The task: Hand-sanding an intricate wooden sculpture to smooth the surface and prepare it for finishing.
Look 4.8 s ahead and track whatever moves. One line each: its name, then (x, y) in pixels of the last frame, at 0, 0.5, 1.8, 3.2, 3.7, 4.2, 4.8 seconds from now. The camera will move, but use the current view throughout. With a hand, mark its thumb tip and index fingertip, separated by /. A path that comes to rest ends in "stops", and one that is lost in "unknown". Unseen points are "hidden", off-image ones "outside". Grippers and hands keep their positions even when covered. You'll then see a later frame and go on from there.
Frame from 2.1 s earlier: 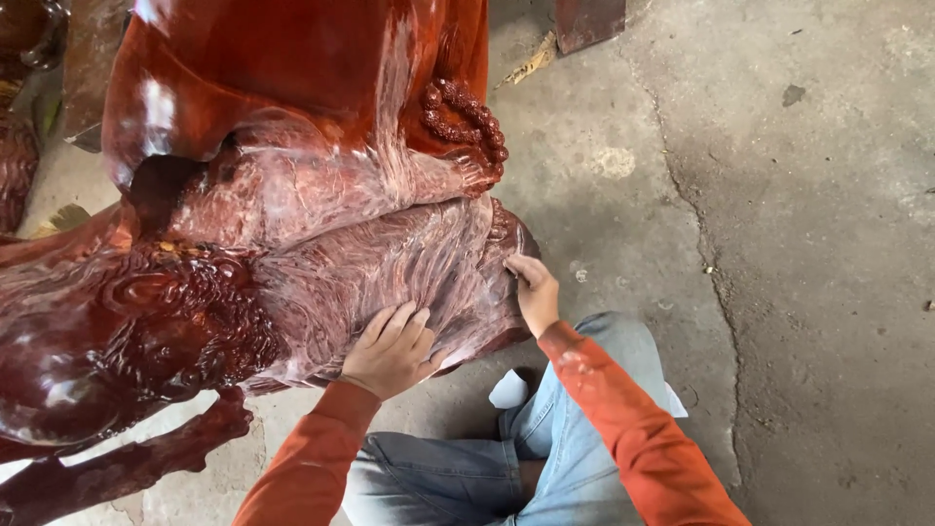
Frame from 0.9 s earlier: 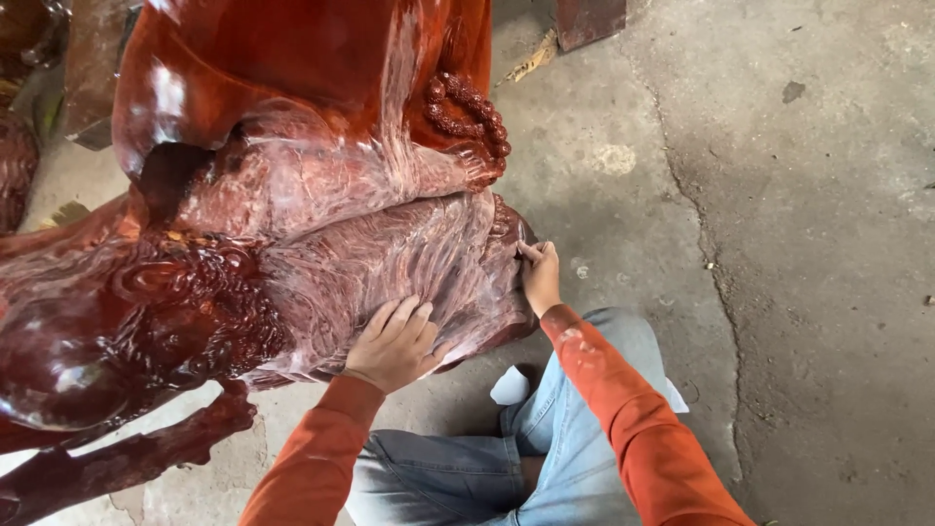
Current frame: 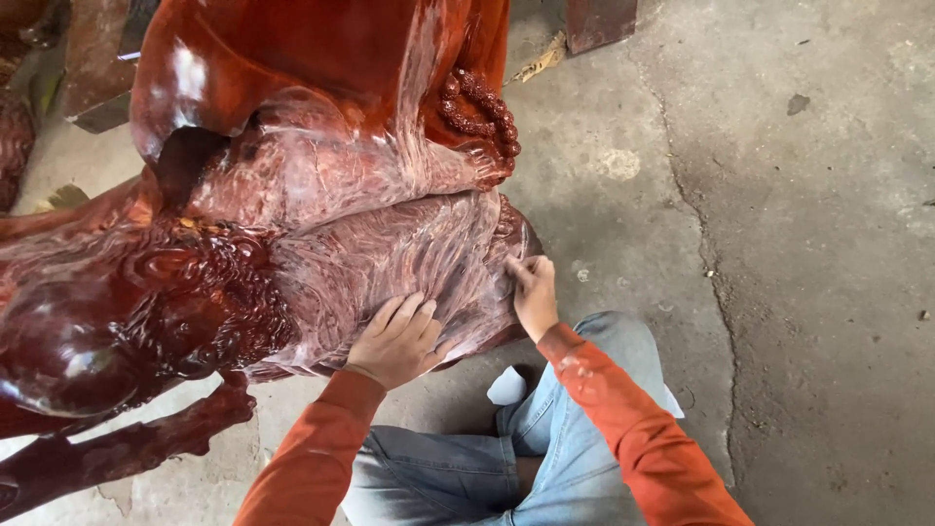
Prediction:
small folded piece of sandpaper: (514, 264) (525, 254) (499, 258) (503, 300) (509, 298) (511, 303) hidden
left hand: (453, 336)/(429, 321) (454, 335)/(431, 319) (452, 326)/(430, 314) (410, 348)/(416, 329) (407, 358)/(412, 334) (406, 362)/(408, 336) (410, 353)/(409, 331)
right hand: (510, 274)/(498, 266) (524, 262)/(516, 249) (493, 287)/(483, 275) (456, 325)/(463, 302) (474, 331)/(477, 306) (472, 332)/(483, 300) (467, 321)/(469, 306)

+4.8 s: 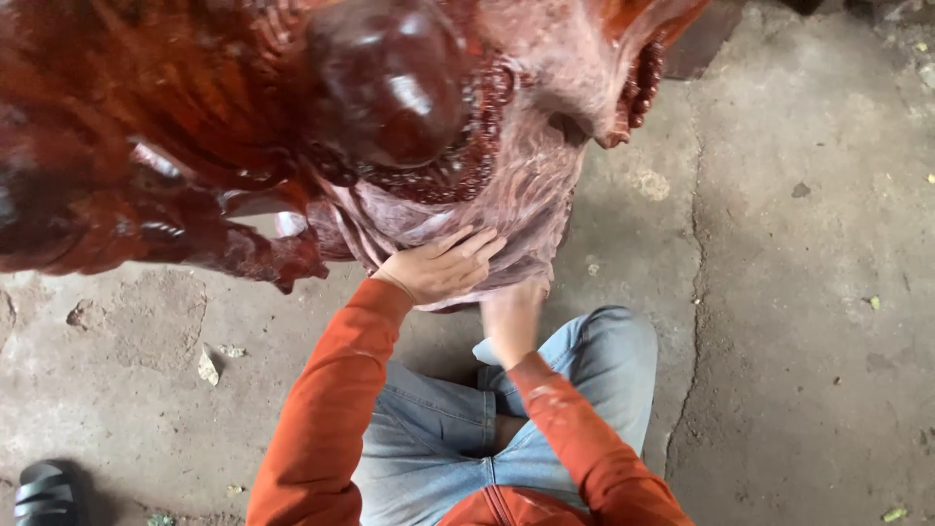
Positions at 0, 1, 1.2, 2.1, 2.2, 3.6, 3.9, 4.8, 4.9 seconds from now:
small folded piece of sandpaper: hidden (578, 268) (594, 229) hidden hidden (562, 287) (544, 275) stops
right hand: (489, 285)/(497, 272) (592, 264)/(589, 258) (602, 233)/(592, 221) (544, 265)/(556, 228) (532, 275)/(544, 245) (581, 282)/(583, 274) (549, 272)/(549, 266) (494, 289)/(513, 268) (488, 284)/(505, 265)

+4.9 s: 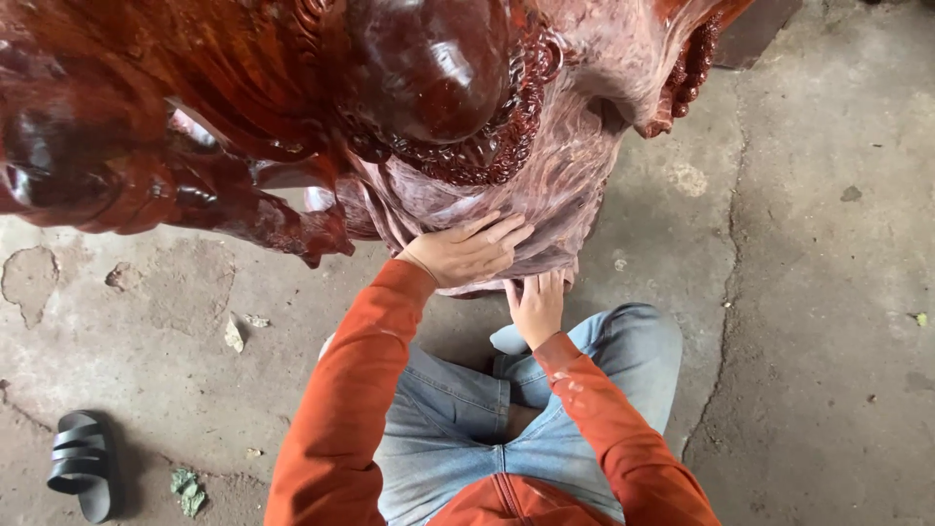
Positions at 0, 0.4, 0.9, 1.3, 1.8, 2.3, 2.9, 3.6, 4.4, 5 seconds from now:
small folded piece of sandpaper: (561, 272) (561, 272) (559, 275) (498, 289) hidden hidden hidden (586, 281) (581, 289) (597, 275)
left hand: (500, 265)/(507, 242) (499, 265)/(507, 242) (503, 266)/(511, 241) (500, 268)/(509, 246) (508, 264)/(517, 240) (499, 282)/(506, 264) (498, 292)/(509, 277) (502, 291)/(510, 277) (493, 292)/(503, 278) (489, 291)/(501, 276)
right hand: (504, 279)/(523, 260) (547, 273)/(545, 274) (556, 278)/(547, 273) (498, 288)/(489, 281) (552, 272)/(554, 259) (562, 283)/(586, 252) (544, 296)/(566, 290) (563, 294)/(578, 266) (571, 294)/(573, 283) (596, 286)/(596, 275)

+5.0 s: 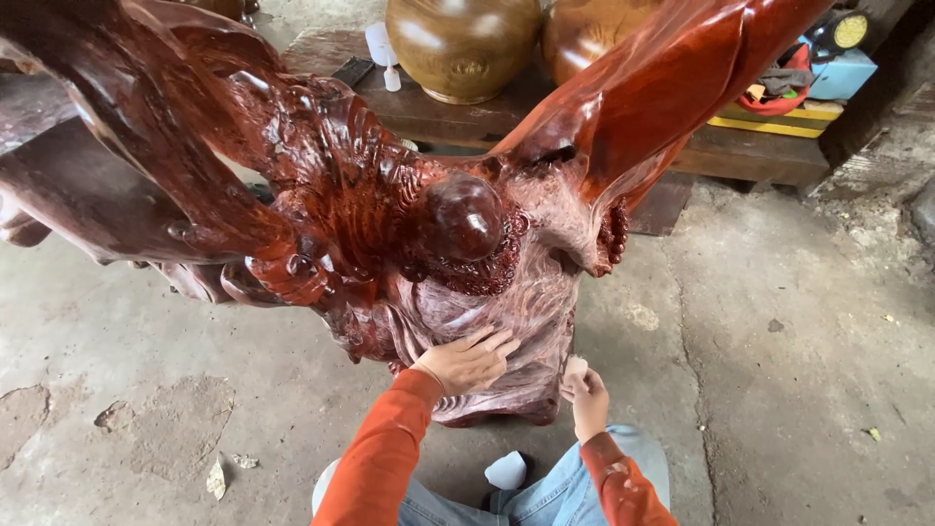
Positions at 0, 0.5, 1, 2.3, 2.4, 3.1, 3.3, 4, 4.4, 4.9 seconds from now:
small folded piece of sandpaper: (574, 368) (567, 366) (564, 363) hidden hidden (561, 348) (563, 345) (555, 359) (567, 353) (556, 360)
left hand: (495, 371)/(503, 358) (494, 370)/(500, 358) (500, 370)/(503, 353) (481, 362)/(497, 347) (503, 360)/(506, 344) (515, 348)/(516, 333) stops
right hand: (575, 377)/(573, 368) (562, 374)/(565, 372) (557, 365)/(560, 368) (534, 374)/(533, 371) (551, 366)/(548, 355) (550, 356)/(547, 352) (566, 349)/(560, 342) (554, 360)/(550, 353) (566, 357)/(563, 351) (553, 363)/(550, 356)

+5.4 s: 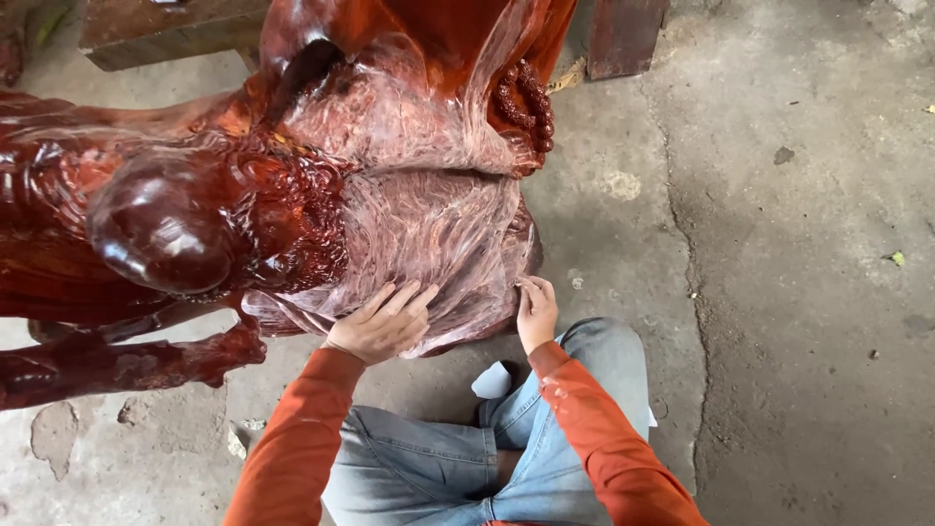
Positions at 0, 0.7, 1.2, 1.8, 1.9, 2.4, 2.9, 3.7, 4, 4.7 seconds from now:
small folded piece of sandpaper: (522, 282) (517, 284) (505, 294) (521, 285) (519, 287) (492, 307) (441, 336) (494, 315) (485, 322) (462, 338)
right hand: (522, 285)/(515, 281) (518, 286)/(514, 288) (502, 294)/(497, 292) (521, 286)/(517, 286) (519, 291)/(514, 289) (493, 308)/(488, 306) (432, 340)/(426, 336) (480, 316)/(477, 316) (496, 311)/(490, 306) (468, 351)/(456, 329)

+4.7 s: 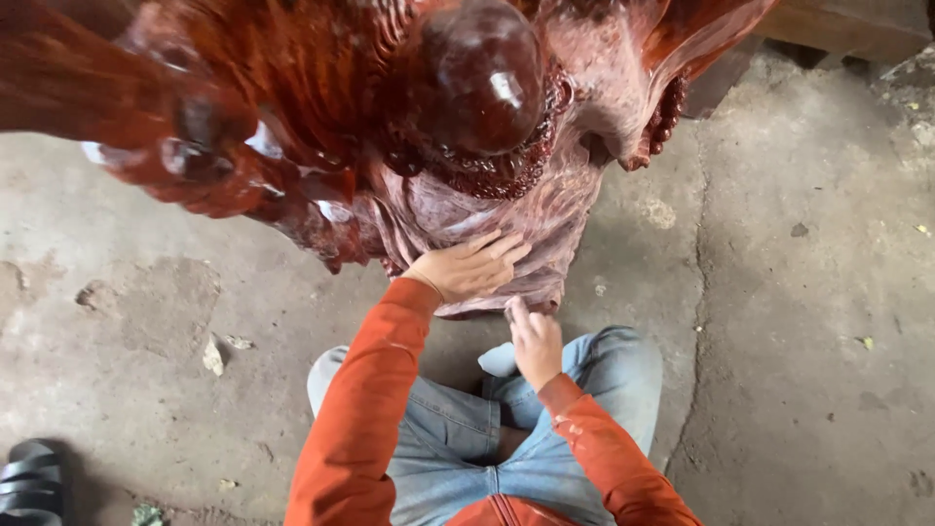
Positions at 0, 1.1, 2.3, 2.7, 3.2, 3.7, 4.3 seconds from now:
small folded piece of sandpaper: (513, 307) hidden hidden hidden (561, 301) (580, 273) (578, 263)
left hand: (501, 277)/(507, 261) (518, 284)/(525, 268) (514, 295)/(519, 277) (506, 294)/(520, 276) (506, 285)/(515, 266) (509, 284)/(515, 269) (530, 286)/(532, 266)
right hand: (512, 322)/(512, 296) (466, 311)/(468, 323) (551, 320)/(547, 319) (540, 326)/(535, 313) (552, 308)/(546, 292) (581, 289)/(577, 271) (583, 277)/(578, 259)

